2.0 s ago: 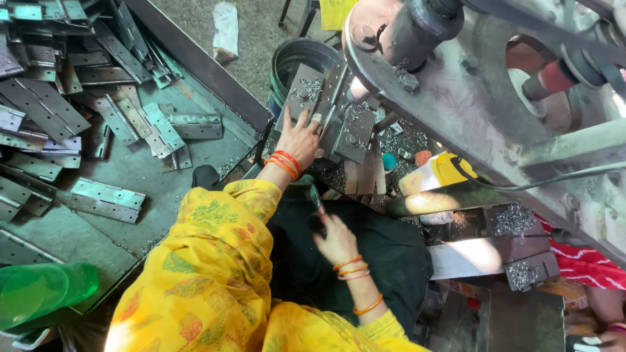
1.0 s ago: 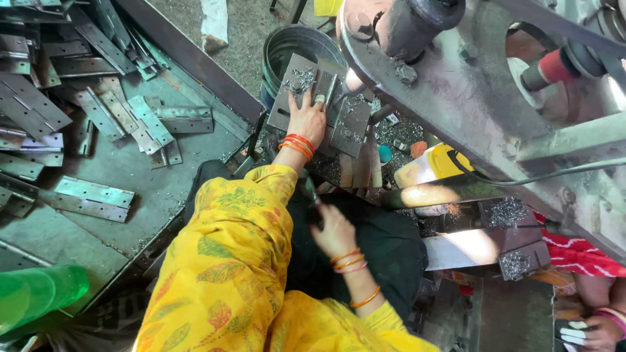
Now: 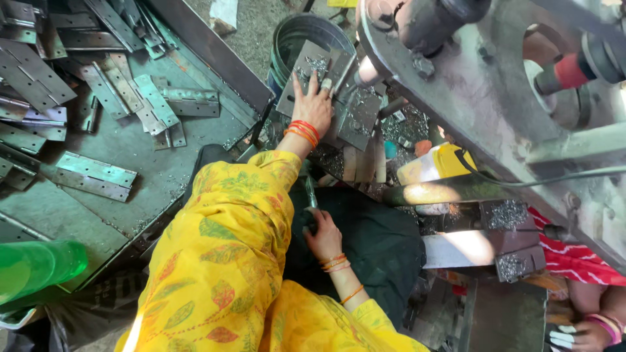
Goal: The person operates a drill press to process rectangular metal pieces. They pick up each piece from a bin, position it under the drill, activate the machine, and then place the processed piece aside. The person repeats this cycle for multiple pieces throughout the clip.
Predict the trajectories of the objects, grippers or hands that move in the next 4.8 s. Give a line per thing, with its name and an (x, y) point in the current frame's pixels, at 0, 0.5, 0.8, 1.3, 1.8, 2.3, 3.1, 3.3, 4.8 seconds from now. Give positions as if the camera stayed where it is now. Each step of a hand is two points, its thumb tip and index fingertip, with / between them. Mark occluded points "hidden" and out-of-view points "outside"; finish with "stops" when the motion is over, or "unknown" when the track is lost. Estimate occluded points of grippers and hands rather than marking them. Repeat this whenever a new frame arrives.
drill press feed lever: (311, 198) (317, 192) (320, 192) (324, 194) (324, 194) (324, 194) (317, 194) stops
folded steel hinge: (342, 78) (331, 102) (325, 118) (326, 126) (360, 128) (326, 122) (332, 112) (334, 102) (344, 78)
left hand: (331, 108)/(330, 91) (315, 143)/(311, 138) (312, 155)/(311, 141) (310, 139)/(322, 120) (331, 118)/(333, 102) (317, 160)/(319, 123) (321, 138)/(319, 123) (323, 124)/(323, 110) (330, 110)/(328, 95)
right hand: (303, 231)/(307, 212) (316, 212)/(322, 192) (316, 211)/(322, 190) (327, 192)/(339, 171) (373, 155)/(378, 150) (324, 168)/(325, 149) (313, 225)/(317, 202) (315, 217)/(322, 195) (317, 216)/(322, 194)

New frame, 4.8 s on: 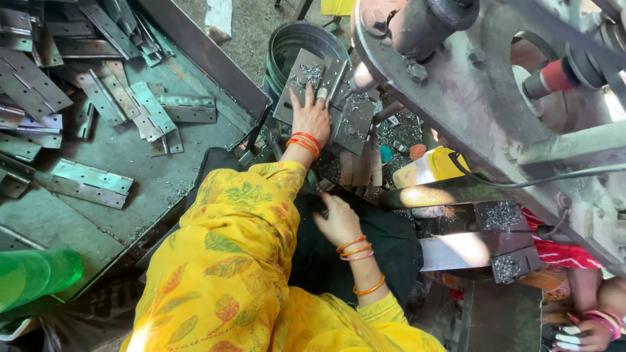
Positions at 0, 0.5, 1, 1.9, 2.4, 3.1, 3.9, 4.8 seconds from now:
drill press feed lever: (315, 190) (316, 201) (299, 195) (304, 190) (316, 187) stops
folded steel hinge: (93, 177) (93, 177) (72, 186) (117, 160) (165, 114) (332, 118) (332, 112) (332, 112)
left hand: (326, 112)/(322, 98) (324, 118)/(320, 95) (136, 182)/(110, 162) (158, 168)/(116, 153) (174, 129)/(128, 96) (308, 150)/(329, 132) (305, 137)/(318, 120) (311, 141)/(319, 122)

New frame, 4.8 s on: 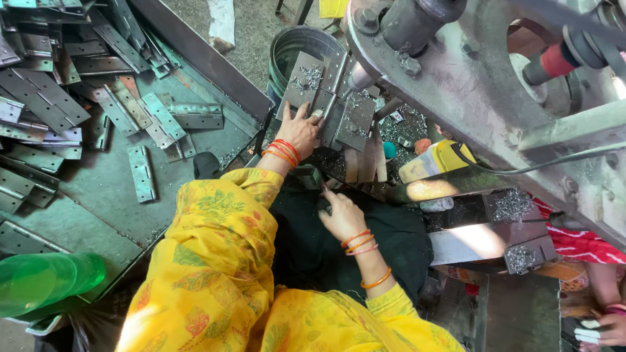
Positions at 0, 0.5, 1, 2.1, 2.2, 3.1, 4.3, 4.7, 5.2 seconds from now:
drill press feed lever: (320, 184) (318, 193) (313, 197) (318, 186) (319, 181) (314, 186) (320, 189) stops
folded steel hinge: (329, 109) (330, 109) (331, 93) (333, 87) (334, 84) (330, 83) (338, 135) (328, 133) (323, 118)
left hand: (312, 139)/(319, 120) (318, 132)/(318, 117) (322, 118)/(320, 105) (324, 124)/(322, 107) (327, 124)/(323, 104) (321, 115)/(317, 105) (322, 129)/(324, 119) (309, 118)/(312, 94) (315, 154)/(313, 124)
right hand: (322, 213)/(324, 195) (315, 222)/(318, 202) (309, 227)/(310, 208) (314, 216)/(315, 197) (321, 210)/(322, 190) (314, 214)/(317, 195) (349, 163)/(359, 149) (341, 163)/(345, 154) (322, 188)/(327, 169)

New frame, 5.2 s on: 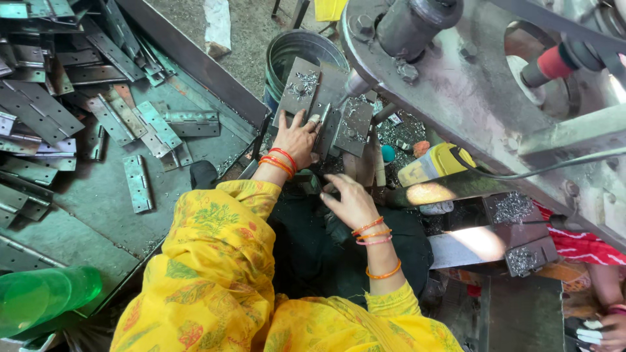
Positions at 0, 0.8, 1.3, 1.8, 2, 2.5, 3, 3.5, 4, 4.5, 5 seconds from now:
drill press feed lever: (320, 193) (320, 189) (315, 202) (316, 200) (315, 203) (319, 195) (319, 199) (305, 200) (305, 200) (312, 193) (319, 198)
folded steel hinge: (324, 125) (328, 112) (327, 103) (335, 95) (334, 93) (336, 82) stops
folded steel hinge: (138, 184) (138, 184) (138, 184) (138, 184) (138, 184) (138, 184) (138, 184) (134, 183) (132, 183) (201, 127) (323, 134)
left hand: (316, 161)/(314, 131) (322, 142)/(316, 124) (318, 131)/(316, 120) (326, 119)/(326, 109) (325, 127)/(324, 113) (326, 116)/(322, 100) (320, 117)/(316, 97) (161, 191)/(144, 179) (153, 195)/(136, 177) (215, 139)/(197, 113) (309, 159)/(324, 137)
right hand: (324, 196)/(329, 177) (322, 222)/(324, 201) (312, 235)/(312, 215) (313, 234)/(316, 212) (309, 238)/(309, 217) (320, 223)/(324, 201) (318, 226)/(320, 205) (320, 218)/(324, 203) (316, 218)/(320, 203) (316, 216)/(319, 201) (317, 219)/(322, 196)

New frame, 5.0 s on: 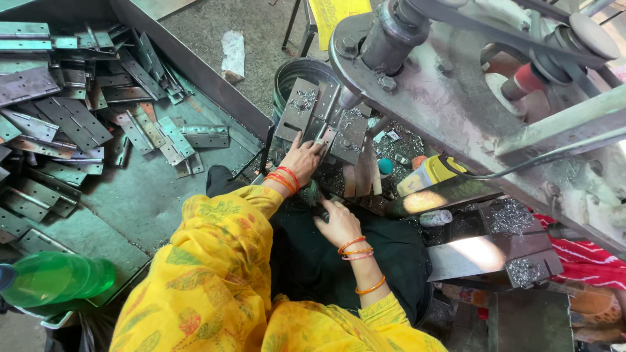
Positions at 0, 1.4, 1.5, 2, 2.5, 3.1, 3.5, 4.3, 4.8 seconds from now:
folded steel hinge: (321, 140) (324, 125) (324, 125) (325, 115) (326, 112) (330, 104) (330, 100) (326, 101) (321, 135)
left hand: (310, 166)/(324, 146) (314, 159)/(332, 143) (317, 159)/(333, 141) (321, 139)/(318, 133) (320, 140)/(317, 136) (326, 133)/(325, 122) (325, 128)/(323, 118) (320, 131)/(320, 124) (306, 161)/(311, 142)
right hand: (316, 219)/(322, 199) (311, 241)/(313, 222) (310, 244)/(311, 226) (322, 221)/(325, 201) (318, 227)/(322, 208) (314, 239)/(315, 222) (325, 212)/(327, 194) (320, 217)/(321, 201) (316, 217)/(318, 204)

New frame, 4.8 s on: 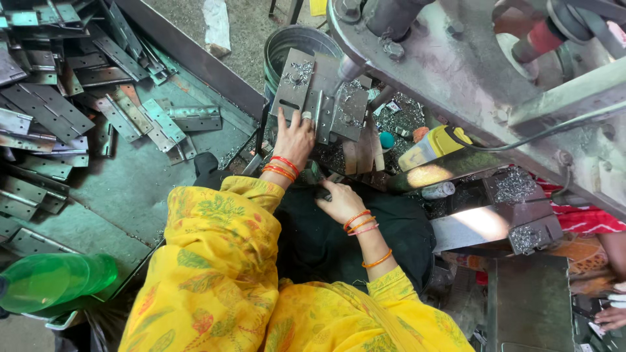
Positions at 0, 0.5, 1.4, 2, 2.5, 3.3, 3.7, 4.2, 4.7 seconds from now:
folded steel hinge: (319, 114) (314, 118) (318, 115) (324, 103) (326, 91) (330, 80) (329, 80) (333, 68) (320, 84)
left hand: (304, 142)/(308, 122) (309, 122)/(305, 112) (316, 156)/(314, 122) (318, 136)/(314, 116) (319, 114)/(317, 102) (324, 107)/(323, 98) (323, 118)/(319, 106) (326, 100)/(323, 88) (242, 108)/(230, 90)
right hand: (316, 199)/(318, 186) (331, 174)/(341, 156) (323, 154)/(322, 138) (313, 221)/(312, 202) (321, 206)/(324, 184) (316, 216)/(316, 194) (322, 206)/(324, 184) (313, 217)/(314, 199) (318, 201)/(322, 184)

